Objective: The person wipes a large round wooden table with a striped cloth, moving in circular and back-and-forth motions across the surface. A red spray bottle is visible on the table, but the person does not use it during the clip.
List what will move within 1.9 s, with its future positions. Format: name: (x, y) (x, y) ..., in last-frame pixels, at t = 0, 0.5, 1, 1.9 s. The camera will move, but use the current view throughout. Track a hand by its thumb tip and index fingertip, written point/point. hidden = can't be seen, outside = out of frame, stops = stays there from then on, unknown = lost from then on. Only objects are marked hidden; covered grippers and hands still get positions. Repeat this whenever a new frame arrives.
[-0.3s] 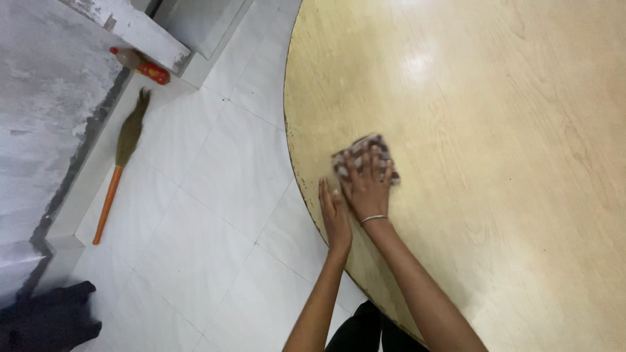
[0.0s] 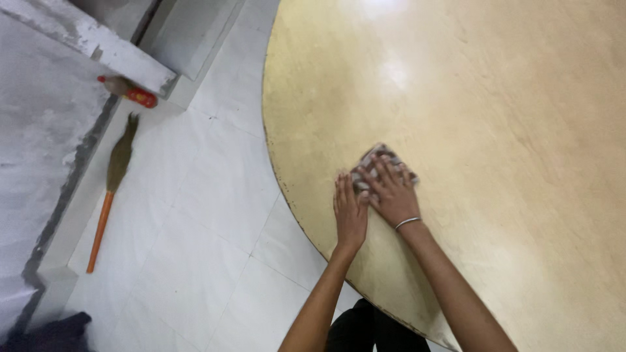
brown and white striped cloth: (383, 173) (567, 234) outside outside
left hand: (366, 193)/(347, 174) (493, 257)/(479, 231) (564, 264)/(546, 241) (579, 245)/(581, 221)
right hand: (366, 193)/(360, 168) (535, 240)/(543, 220) outside outside

